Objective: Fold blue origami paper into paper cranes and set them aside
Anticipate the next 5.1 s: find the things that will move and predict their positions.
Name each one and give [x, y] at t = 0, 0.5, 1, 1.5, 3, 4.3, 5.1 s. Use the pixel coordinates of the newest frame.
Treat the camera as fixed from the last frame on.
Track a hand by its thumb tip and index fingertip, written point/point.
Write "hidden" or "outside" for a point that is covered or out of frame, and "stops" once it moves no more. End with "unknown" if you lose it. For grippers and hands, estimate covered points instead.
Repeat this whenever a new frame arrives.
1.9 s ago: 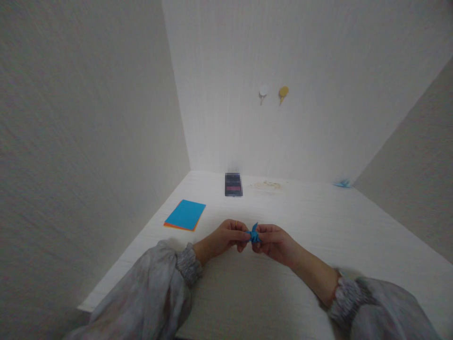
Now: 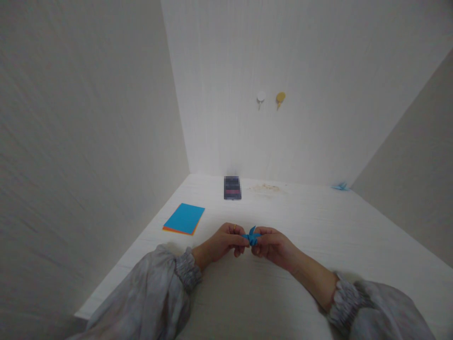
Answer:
blue paper crane: [252, 239] [251, 239] [252, 236] [252, 235] [256, 228] [245, 245] [246, 248]
left hand: [249, 242]/[246, 244] [247, 242]/[245, 245] [247, 240]/[247, 243] [247, 238]/[246, 241] [253, 240]/[248, 240] [248, 228]/[248, 226] [248, 236]/[250, 234]
right hand: [256, 240]/[255, 240] [256, 236]/[256, 243] [260, 234]/[263, 242] [260, 229]/[263, 238] [261, 231]/[262, 236] [253, 245]/[250, 247] [254, 245]/[251, 249]

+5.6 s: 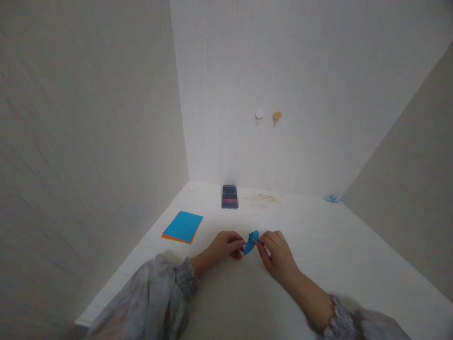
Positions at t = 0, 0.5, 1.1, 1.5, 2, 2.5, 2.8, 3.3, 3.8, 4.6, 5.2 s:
left hand: [247, 242]/[245, 245] [249, 257]/[248, 255] [251, 250]/[247, 258] [251, 251]/[246, 254] [250, 249]/[248, 248] [248, 241]/[246, 234] [249, 241]/[250, 240] [251, 246]/[249, 244] [251, 250]/[249, 247] stops
right hand: [258, 243]/[256, 244] [258, 242]/[257, 245] [257, 243]/[256, 245] [257, 243]/[255, 247] [255, 244]/[254, 248] [255, 243]/[256, 248] [254, 241]/[253, 247] [253, 238]/[253, 244] [254, 237]/[255, 249] [251, 242]/[253, 246] [260, 232]/[256, 238]

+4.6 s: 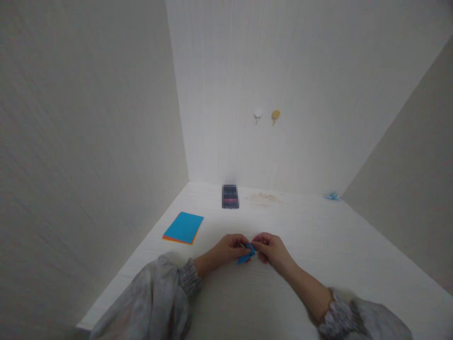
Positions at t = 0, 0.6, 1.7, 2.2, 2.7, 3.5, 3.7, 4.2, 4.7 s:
blue paper crane: [250, 251] [250, 250] [252, 240] [254, 238] [253, 239] [251, 241] [249, 244] stops
left hand: [252, 252]/[251, 248] [251, 251]/[250, 247] [250, 246]/[243, 234] [249, 248]/[248, 243] [251, 251]/[249, 249] [249, 242]/[246, 234] [250, 246]/[250, 237] [251, 254]/[253, 241] [252, 254]/[253, 243]
right hand: [252, 241]/[254, 245] [261, 231]/[257, 237] [256, 242]/[256, 248] [258, 240]/[258, 245] [256, 242]/[257, 247] [255, 242]/[257, 248] [253, 245]/[254, 250] [253, 246]/[252, 248] [256, 241]/[251, 239]

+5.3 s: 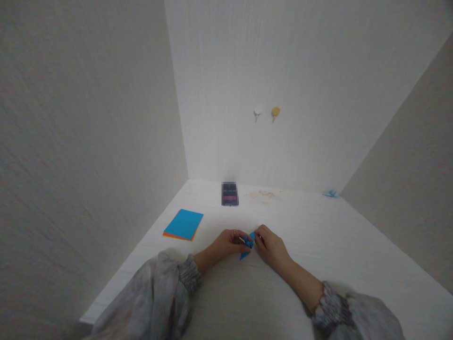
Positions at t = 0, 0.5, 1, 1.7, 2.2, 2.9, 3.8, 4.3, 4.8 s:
blue paper crane: [248, 244] [248, 244] [247, 241] [251, 236] [251, 237] [251, 237] [252, 235] [253, 233] [249, 237]
left hand: [251, 252]/[252, 241] [252, 251]/[253, 241] [250, 249]/[248, 237] [251, 247]/[245, 245] [251, 251]/[246, 247] [249, 253]/[244, 249] [248, 249]/[245, 245] [248, 244]/[247, 233] [248, 245]/[247, 233]
right hand: [256, 235]/[254, 239] [255, 237]/[250, 238] [254, 245]/[252, 240] [256, 238]/[257, 243] [257, 237]/[259, 242] [256, 237]/[257, 242] [258, 235]/[257, 238] [259, 235]/[258, 238] [253, 238]/[254, 243]

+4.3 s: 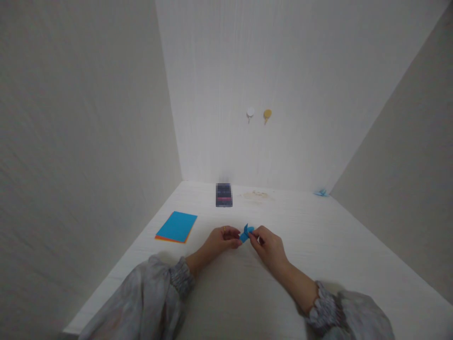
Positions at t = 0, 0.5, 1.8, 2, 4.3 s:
blue paper crane: [246, 233] [242, 237] [274, 223] [301, 214] [322, 194]
left hand: [242, 245]/[240, 234] [241, 245]/[241, 233] [240, 240]/[240, 235] [240, 241]/[241, 240] [245, 242]/[250, 238]
right hand: [252, 235]/[251, 239] [246, 238]/[247, 243] [277, 224]/[277, 227] [304, 216]/[303, 219] [327, 195]/[328, 198]

